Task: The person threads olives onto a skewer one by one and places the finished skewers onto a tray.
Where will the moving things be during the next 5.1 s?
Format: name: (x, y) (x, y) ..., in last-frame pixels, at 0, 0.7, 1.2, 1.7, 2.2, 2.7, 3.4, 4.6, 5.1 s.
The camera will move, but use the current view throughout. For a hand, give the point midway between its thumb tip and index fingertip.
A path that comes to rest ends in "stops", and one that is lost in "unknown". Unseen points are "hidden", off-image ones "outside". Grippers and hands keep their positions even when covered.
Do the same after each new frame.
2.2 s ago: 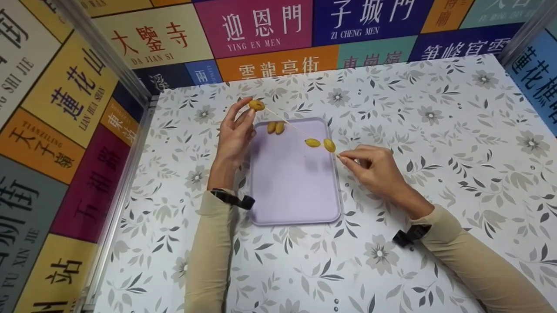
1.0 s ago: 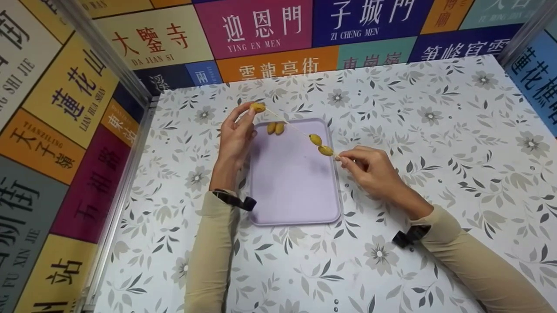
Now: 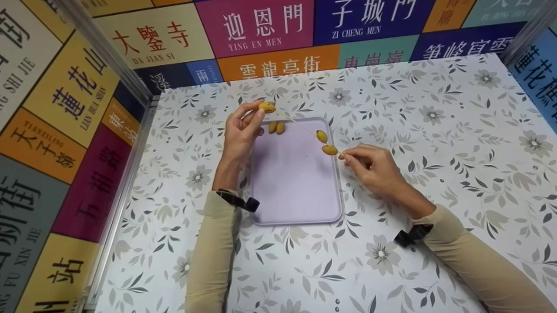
yellow-green olive: (267, 107) (274, 108) (279, 109) (284, 111) (288, 112) (291, 114) (295, 115) (301, 119) (305, 122)
left hand: (268, 103) (275, 104) (281, 105) (285, 108) (289, 109) (292, 111) (297, 113) (303, 116) (306, 118)

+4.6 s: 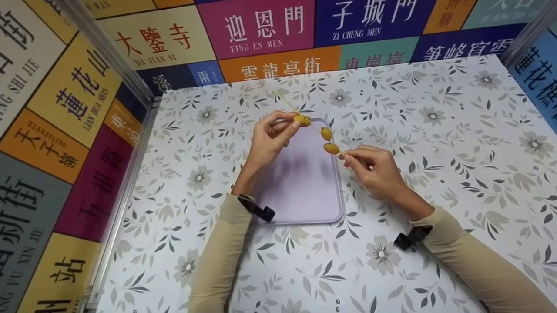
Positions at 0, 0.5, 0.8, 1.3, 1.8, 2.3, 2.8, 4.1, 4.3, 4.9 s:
yellow-green olive: (302, 120) (305, 123) (307, 124) (311, 126) (310, 126) (309, 126) (311, 124) (313, 122) (312, 122) (305, 131)
yellow-green olive: hidden hidden hidden hidden hidden hidden hidden (283, 134) (283, 134) (271, 109)
left hand: (304, 117) (307, 119) (309, 119) (312, 123) (312, 124) (312, 122) (306, 118) (291, 130) (292, 129) (275, 103)

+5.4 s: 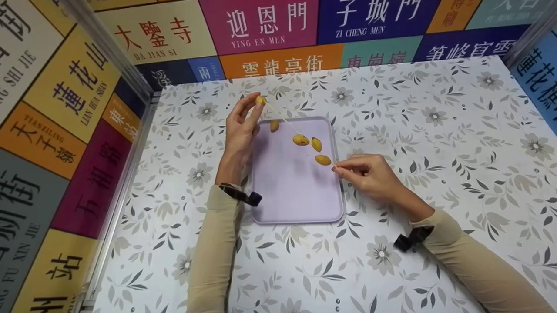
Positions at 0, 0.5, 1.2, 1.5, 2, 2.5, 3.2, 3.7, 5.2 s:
wooden skewer with olives: (298, 136) (298, 137) (298, 137) (299, 137) (301, 136) (306, 132) (305, 131) (307, 132) (313, 129)
yellow-green olive: (300, 140) (299, 141) (300, 140) (301, 140) (304, 139) (312, 132) (311, 129) (311, 130) (318, 129)
yellow-green olive: (260, 101) (260, 98) (261, 99) (264, 101) (270, 102) (278, 101) (274, 104) (279, 103) (298, 114)
left hand: (265, 95) (264, 94) (266, 96) (268, 98) (273, 100) (279, 100) (275, 98) (279, 98) (300, 112)

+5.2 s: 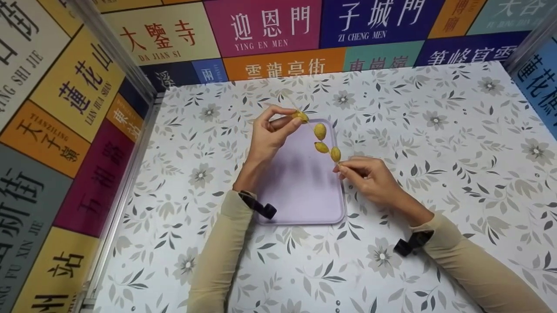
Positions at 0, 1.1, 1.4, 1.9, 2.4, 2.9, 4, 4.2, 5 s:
left hand: (302, 114) (308, 119) (306, 116) (303, 114) (301, 113) (301, 113) (287, 123) (286, 126) (283, 118)

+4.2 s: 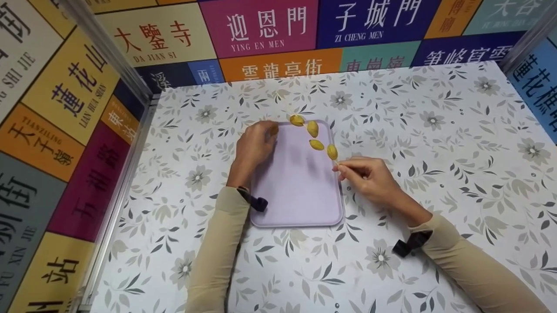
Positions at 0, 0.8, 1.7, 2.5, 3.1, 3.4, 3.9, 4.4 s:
wooden skewer with olives: (310, 132) (309, 132) (297, 139) stops
yellow-green olive: (312, 129) (313, 129) (303, 139) (302, 140) stops
yellow-green olive: (297, 120) (297, 120) (289, 131) stops
yellow-green olive: (274, 130) (273, 125) (253, 106) (255, 108) (256, 109) (255, 110) (257, 113) (260, 112)
left hand: (283, 127) (281, 119) (256, 99) (258, 102) (259, 103) (259, 104) (260, 105) (262, 101)

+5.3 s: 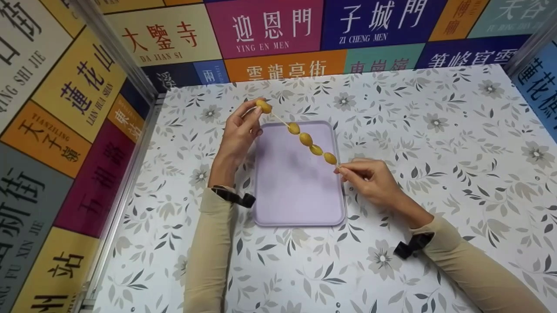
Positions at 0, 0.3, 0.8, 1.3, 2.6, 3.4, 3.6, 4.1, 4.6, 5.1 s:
yellow-green olive: (293, 128) (292, 130) (294, 128) (295, 126) (303, 122) (306, 120) (306, 120) (307, 120) (308, 119) (307, 124)
yellow-green olive: (264, 106) (264, 106) (265, 107) (264, 107) (278, 108) (287, 110) (287, 109) (289, 110) (293, 111) (295, 114)
left hand: (269, 101) (268, 101) (269, 103) (271, 102) (286, 106) (293, 107) (294, 107) (296, 108) stops
right hand: (344, 169) (344, 169) (343, 170) (345, 166) (346, 166) (346, 166) (346, 166) (346, 167) (345, 169) (333, 185)

